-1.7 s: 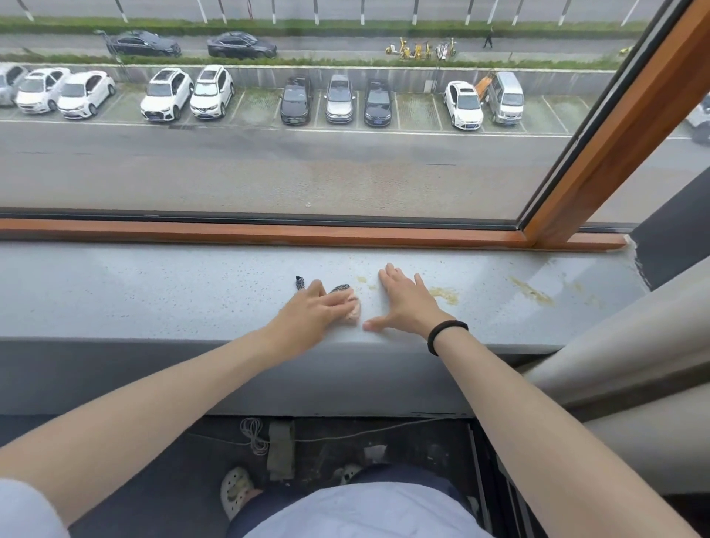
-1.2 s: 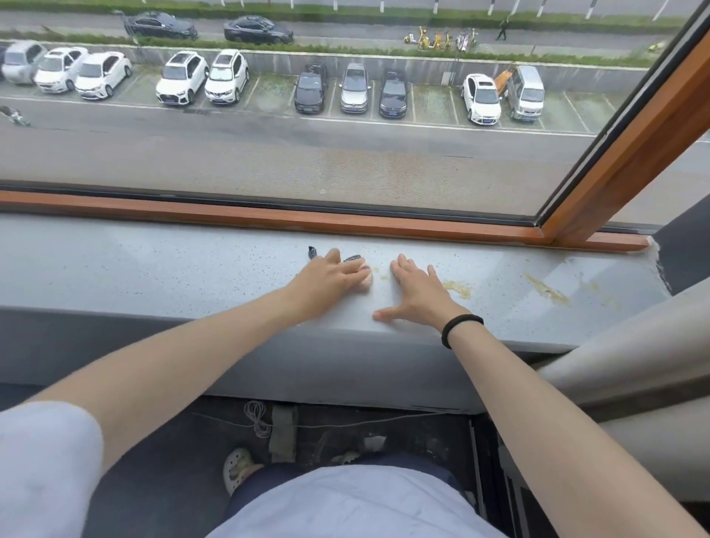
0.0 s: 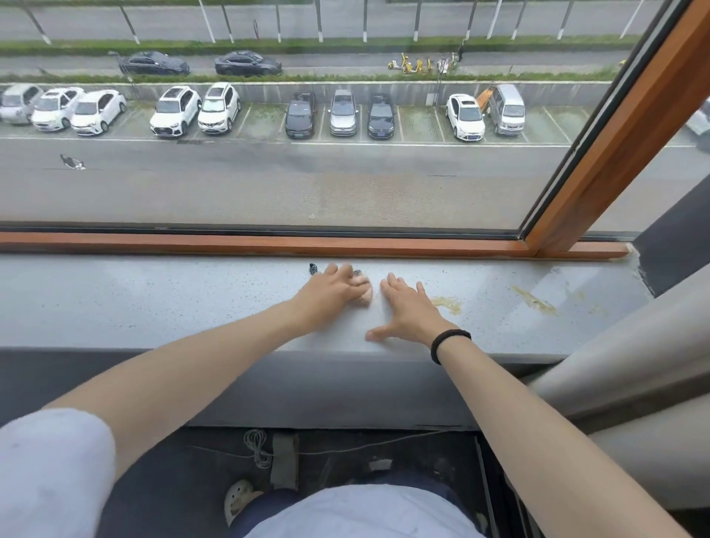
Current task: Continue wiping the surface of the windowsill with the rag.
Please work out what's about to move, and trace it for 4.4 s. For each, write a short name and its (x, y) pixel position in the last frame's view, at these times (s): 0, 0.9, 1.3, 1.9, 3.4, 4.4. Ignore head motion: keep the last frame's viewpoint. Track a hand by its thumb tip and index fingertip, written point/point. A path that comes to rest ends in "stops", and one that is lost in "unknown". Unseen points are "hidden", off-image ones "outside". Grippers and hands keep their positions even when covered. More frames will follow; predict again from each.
pink rag with dark trim: (353, 284) (342, 324) (364, 277) (310, 283) (340, 284) (317, 349)
left hand: (345, 296)/(363, 291) (328, 280)/(335, 271) (272, 290)/(279, 275) (261, 258)/(281, 234) (265, 263)/(287, 241) (275, 328)/(284, 301)
right hand: (363, 334)/(383, 276) (361, 297)/(368, 295) (377, 296)/(363, 255) (326, 289)/(304, 268) (352, 292)/(336, 275) (337, 371)/(322, 334)

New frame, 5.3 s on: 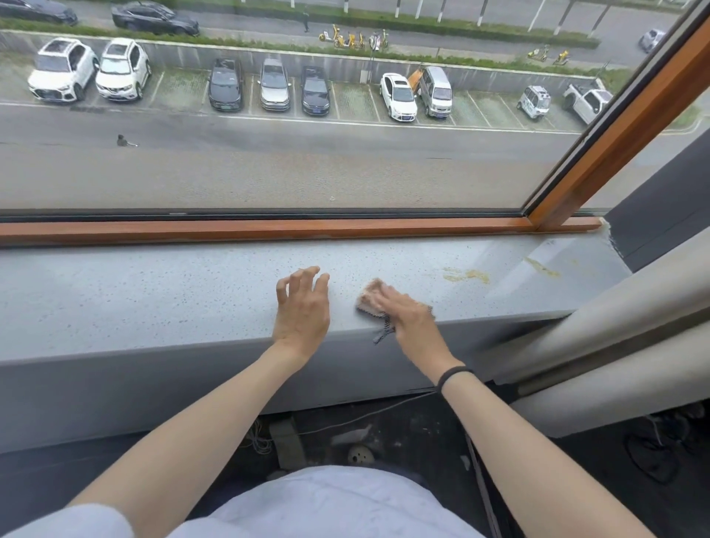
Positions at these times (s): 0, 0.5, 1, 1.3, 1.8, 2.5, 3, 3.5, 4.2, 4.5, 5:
pink rag with dark trim: (374, 302) (401, 289) (416, 281) (417, 279) (414, 249) (393, 240) (403, 230) (359, 213) (384, 216) (442, 220) (426, 246)
left hand: (311, 303)/(321, 282) (314, 303)/(323, 287) (301, 311)/(311, 298) (303, 318)/(314, 289) (373, 229)/(365, 224) (356, 209)/(342, 210) (354, 212)/(336, 220) (307, 223)/(299, 231) (325, 234)/(338, 221) (390, 222)/(399, 219) (378, 229)/(383, 229)
right hand: (401, 315)/(376, 288) (427, 306)/(406, 279) (451, 294)/(422, 270) (451, 283)/(416, 268) (443, 260)/(414, 238) (418, 242)/(391, 229) (428, 239)/(408, 217) (373, 234)/(360, 217) (396, 220)/(382, 208) (460, 229)/(443, 220) (440, 248)/(423, 238)

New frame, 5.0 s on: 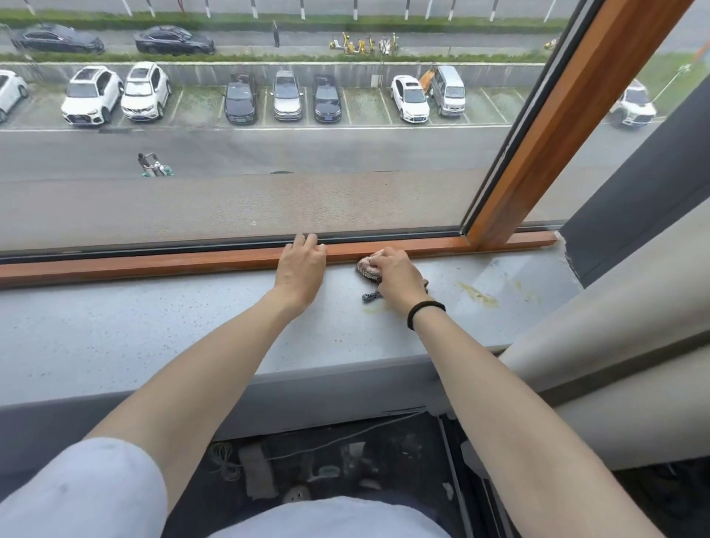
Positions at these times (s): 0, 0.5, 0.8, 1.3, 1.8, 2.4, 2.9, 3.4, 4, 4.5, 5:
pink rag with dark trim: (371, 272) (365, 283) (369, 280) (365, 330) (368, 342) (366, 330) (344, 379) (375, 374) (412, 347) (404, 355) (405, 359)
left hand: (307, 256)/(317, 254) (311, 272)/(317, 240) (307, 275)/(313, 246) (305, 278)/(321, 249) (304, 283)/(324, 253) (310, 346)/(312, 320) (305, 350)/(310, 328) (318, 356)/(318, 339) (326, 356)/(324, 337) (331, 358)/(327, 342) (339, 360)/(332, 341)
right hand: (386, 275)/(368, 262) (385, 291)/(365, 282) (389, 287)/(370, 278) (389, 336)/(365, 324) (400, 351)/(372, 340) (393, 344)/(365, 323) (370, 416)/(341, 384) (403, 403)/(382, 371) (440, 365)/(416, 344) (431, 382)/(409, 360) (432, 362)/(405, 349)

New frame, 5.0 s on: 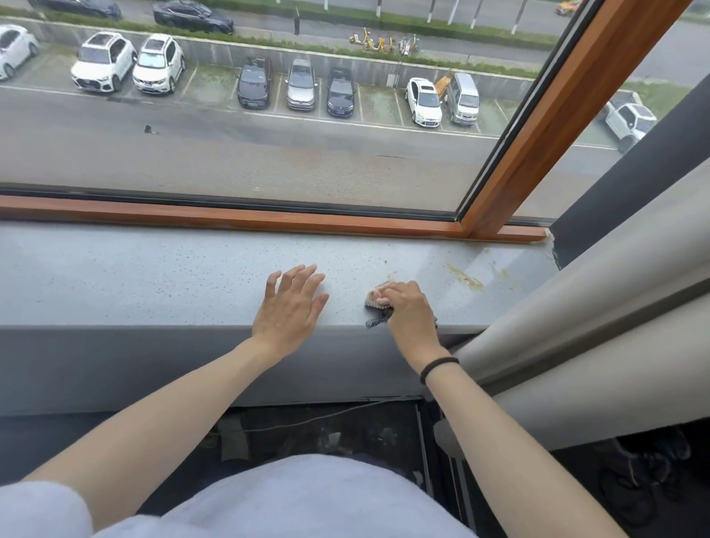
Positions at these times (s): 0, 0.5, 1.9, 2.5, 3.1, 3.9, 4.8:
pink rag with dark trim: (379, 303) (391, 284) (332, 316) (371, 266) (409, 269) (373, 250) (413, 229)
left hand: (319, 294)/(316, 281) (320, 293)/(315, 275) (325, 273)/(327, 258) (313, 260)/(317, 246) (327, 255)/(333, 244) (333, 240)/(338, 235) (331, 242)/(339, 246)
right hand: (403, 306)/(381, 294) (417, 285)/(393, 274) (348, 319)/(332, 306) (381, 266)/(378, 258) (426, 274)/(418, 261) (396, 253)/(380, 240) (426, 226)/(416, 225)

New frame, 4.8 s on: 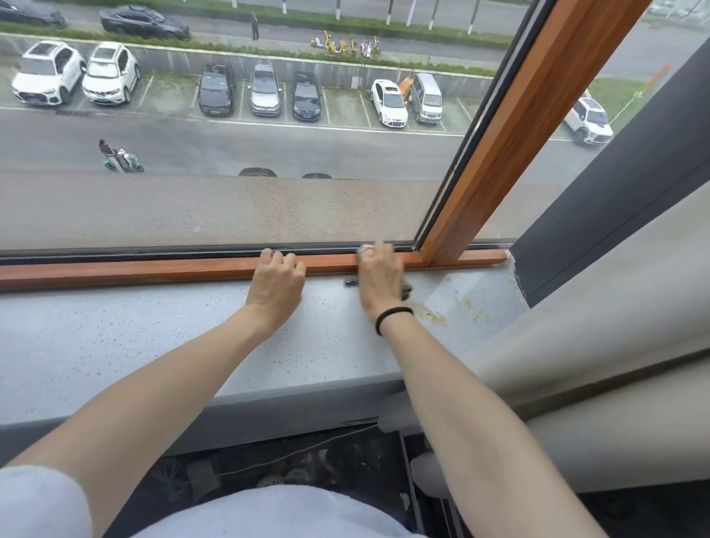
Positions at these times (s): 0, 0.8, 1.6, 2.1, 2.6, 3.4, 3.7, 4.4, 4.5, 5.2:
pink rag with dark trim: (366, 262) (335, 272) (409, 265) (383, 280) (387, 317) (382, 336) (384, 344) (349, 400) (347, 406) (354, 401)
left hand: (277, 285)/(286, 288) (275, 290)/(282, 294) (282, 291)/(287, 295) (277, 284)/(283, 289) (281, 267)/(285, 268) (313, 352)/(337, 324) (313, 367)/(337, 343) (329, 394)/(331, 391) (336, 398)/(336, 394) (343, 380)/(334, 379)
right hand: (378, 258)/(370, 256) (355, 270)/(339, 262) (420, 268)/(414, 258) (402, 277)/(387, 275) (399, 309)/(395, 308) (395, 321)/(387, 319) (401, 331)/(391, 331) (356, 400)/(340, 386) (352, 403)/(342, 391) (362, 413)/(362, 375)

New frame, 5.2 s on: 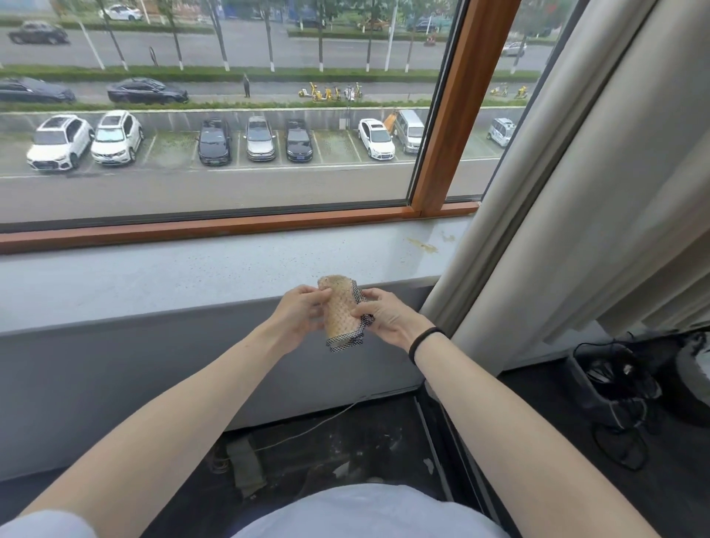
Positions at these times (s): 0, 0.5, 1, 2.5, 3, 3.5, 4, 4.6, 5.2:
pink rag with dark trim: (343, 312) (390, 284) (401, 269) (414, 254) (398, 233) (429, 227) (420, 216) (402, 209) (398, 219)
left hand: (332, 292)/(324, 294) (381, 283)/(387, 278) (386, 252)/(403, 259) (407, 256)/(410, 249) (395, 223)/(400, 215) (415, 220)/(416, 201) (415, 202)/(409, 195) (395, 184)/(394, 184) (381, 188)/(378, 191)
right hand: (349, 319)/(349, 297) (407, 293)/(393, 270) (409, 258)/(410, 258) (436, 214)/(426, 219) (438, 225)/(415, 216) (423, 200)/(424, 206) (419, 190)/(424, 193) (417, 199)/(418, 205) (411, 198)/(411, 202)

